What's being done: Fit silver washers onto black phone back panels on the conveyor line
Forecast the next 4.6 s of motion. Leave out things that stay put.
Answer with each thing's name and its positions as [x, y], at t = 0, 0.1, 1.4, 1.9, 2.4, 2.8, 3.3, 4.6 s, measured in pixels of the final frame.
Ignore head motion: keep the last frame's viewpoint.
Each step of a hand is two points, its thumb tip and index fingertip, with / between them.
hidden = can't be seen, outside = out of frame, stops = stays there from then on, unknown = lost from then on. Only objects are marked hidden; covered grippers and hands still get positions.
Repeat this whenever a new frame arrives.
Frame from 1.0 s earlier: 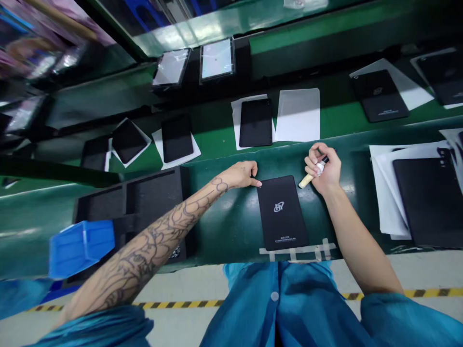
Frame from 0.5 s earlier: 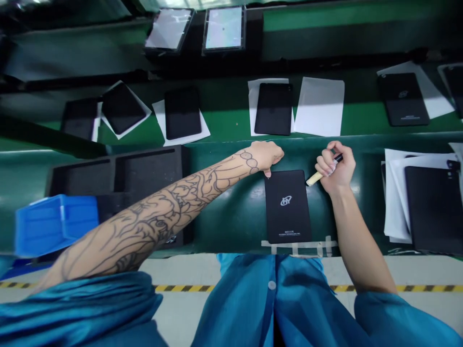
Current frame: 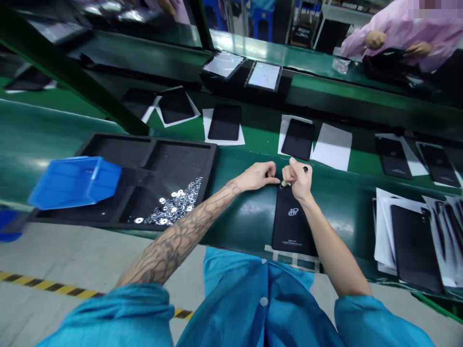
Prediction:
cream-tipped pressing tool with black handle: [292, 177] [291, 174] [291, 185] [290, 179] [332, 232] [362, 223] [353, 152] [294, 193]
black back panel: [293, 220] [293, 220] [293, 220] [293, 220] [293, 219] [336, 182] [354, 148] [382, 149]
black back panel: [297, 139] [297, 139] [297, 139] [297, 139] [297, 139] [297, 139] [297, 139] [291, 212]
silver washer: [281, 186] hidden hidden hidden [279, 189] [333, 147] hidden hidden
silver washer: hidden hidden [174, 186] [211, 198] [245, 209] [271, 217] [241, 213] [258, 192]
left hand: [279, 181]/[273, 176] [239, 171]/[234, 172] [180, 180]/[183, 184] unknown
right hand: [292, 155]/[299, 179] [286, 158]/[295, 180] [281, 177]/[286, 191] [281, 164]/[287, 183] [323, 221]/[319, 217] [356, 196]/[349, 189] [350, 153]/[353, 152] [283, 187]/[277, 191]

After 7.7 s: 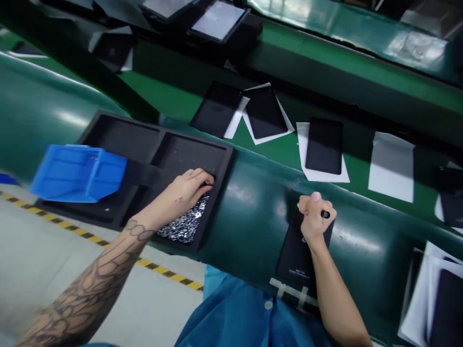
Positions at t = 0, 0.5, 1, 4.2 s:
cream-tipped pressing tool with black handle: [317, 211] [329, 218] hidden [358, 186]
black back panel: [304, 246] [304, 246] [311, 249] outside
silver washer: [300, 206] [300, 206] [303, 205] [444, 172]
silver washer: hidden [234, 210] [306, 279] hidden
left hand: [211, 185]/[212, 187] [234, 215]/[233, 213] [305, 280]/[308, 282] outside
right hand: [314, 195]/[312, 219] [345, 201]/[333, 225] unknown

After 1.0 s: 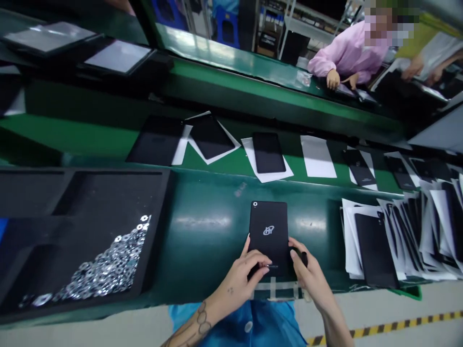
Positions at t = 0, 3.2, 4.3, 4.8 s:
cream-tipped pressing tool with black handle: hidden [286, 173] [284, 207] [278, 208]
black back panel: [269, 238] [342, 166] stops
silver washer: [255, 203] [322, 148] hidden hidden
silver washer: [268, 265] hidden [238, 208] [239, 206]
left hand: [267, 266]/[271, 266] outside [238, 209]/[235, 202] [241, 207]/[240, 191]

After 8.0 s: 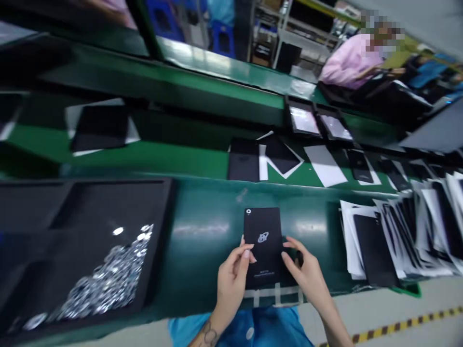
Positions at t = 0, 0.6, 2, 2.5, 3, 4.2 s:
cream-tipped pressing tool with black handle: [299, 258] [363, 183] [278, 147] [252, 164] [306, 150] [284, 224]
black back panel: [263, 245] [339, 170] [345, 168] stops
black back panel: [281, 153] [281, 153] [281, 153] [281, 153] [296, 159] [271, 243]
black back panel: [244, 160] [244, 160] [254, 150] [219, 150] [257, 158] [257, 158]
silver washer: [252, 251] [233, 229] [211, 234] hidden hidden [235, 222]
left hand: [248, 251]/[252, 247] [233, 229]/[234, 222] [211, 236]/[220, 232] [255, 319]/[256, 301] [190, 305]/[191, 315] [236, 223]/[233, 226]
right hand: [287, 249]/[287, 239] [349, 165]/[350, 160] [270, 146]/[271, 147] [238, 152]/[244, 141] [290, 155]/[299, 151] [268, 215]/[258, 222]

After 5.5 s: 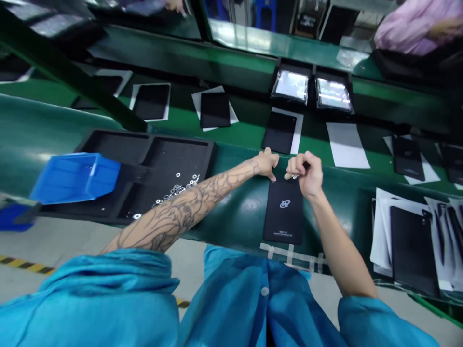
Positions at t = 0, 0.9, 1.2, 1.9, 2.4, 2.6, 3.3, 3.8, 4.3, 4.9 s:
cream-tipped pressing tool with black handle: [296, 172] [276, 173] [274, 172] [275, 171] [277, 172] [277, 171] [334, 216] [332, 226] [379, 160] [358, 145]
black back panel: [284, 210] [284, 210] [284, 210] [284, 210] [284, 210] [284, 210] [284, 210] [310, 192] [381, 149] [396, 151]
black back panel: [279, 132] [279, 132] [279, 132] [279, 132] [279, 132] [279, 132] [279, 132] [279, 132] [279, 132] [332, 137]
silver washer: hidden hidden hidden hidden hidden hidden [275, 181] [300, 163] hidden hidden
silver washer: hidden [180, 174] [179, 175] [196, 174] [267, 221] [269, 224] [274, 231] [274, 213] [255, 213] [255, 206]
right hand: [313, 147]/[307, 174] [281, 155]/[284, 176] [278, 157]/[282, 178] [279, 158]/[281, 180] [280, 159]/[280, 181] [278, 160]/[281, 180] [321, 206]/[318, 202] [325, 203]/[324, 195] [369, 154]/[373, 154] [347, 135]/[349, 128]

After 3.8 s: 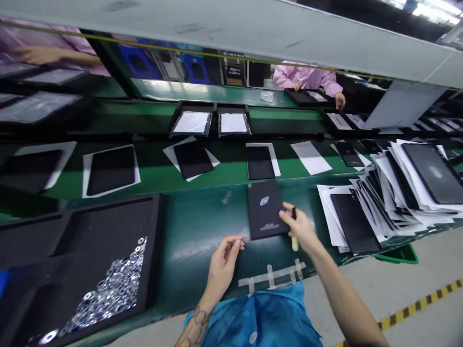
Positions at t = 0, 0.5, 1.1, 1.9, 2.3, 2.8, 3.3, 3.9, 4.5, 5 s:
cream-tipped pressing tool with black handle: [294, 229] [311, 162] [292, 157] [270, 196] [268, 197] [266, 197] [247, 193] [222, 191] stops
black back panel: [266, 208] [306, 156] [313, 156] [313, 156] [313, 156] [313, 156] [313, 156] [313, 156] hidden hidden
black back panel: [260, 162] [260, 162] [271, 156] [247, 228] stops
silver washer: [242, 241] [224, 249] [221, 243] [221, 212] [226, 206] [226, 205] [230, 204] hidden hidden hidden
left hand: [239, 243]/[241, 242] [219, 255]/[224, 251] [217, 249]/[223, 245] [220, 211]/[220, 212] [226, 205]/[225, 205] [229, 205]/[219, 200] [236, 202]/[226, 190] [109, 262]/[116, 259] [135, 244]/[142, 237] [134, 239]/[133, 242]
right hand: [281, 212]/[282, 205] [303, 161]/[306, 159] [281, 152]/[281, 146] [272, 176]/[271, 176] [269, 178]/[268, 179] [266, 176]/[265, 179] [242, 175]/[255, 190] [210, 178]/[229, 193] [210, 185]/[225, 200] [213, 186]/[224, 202]

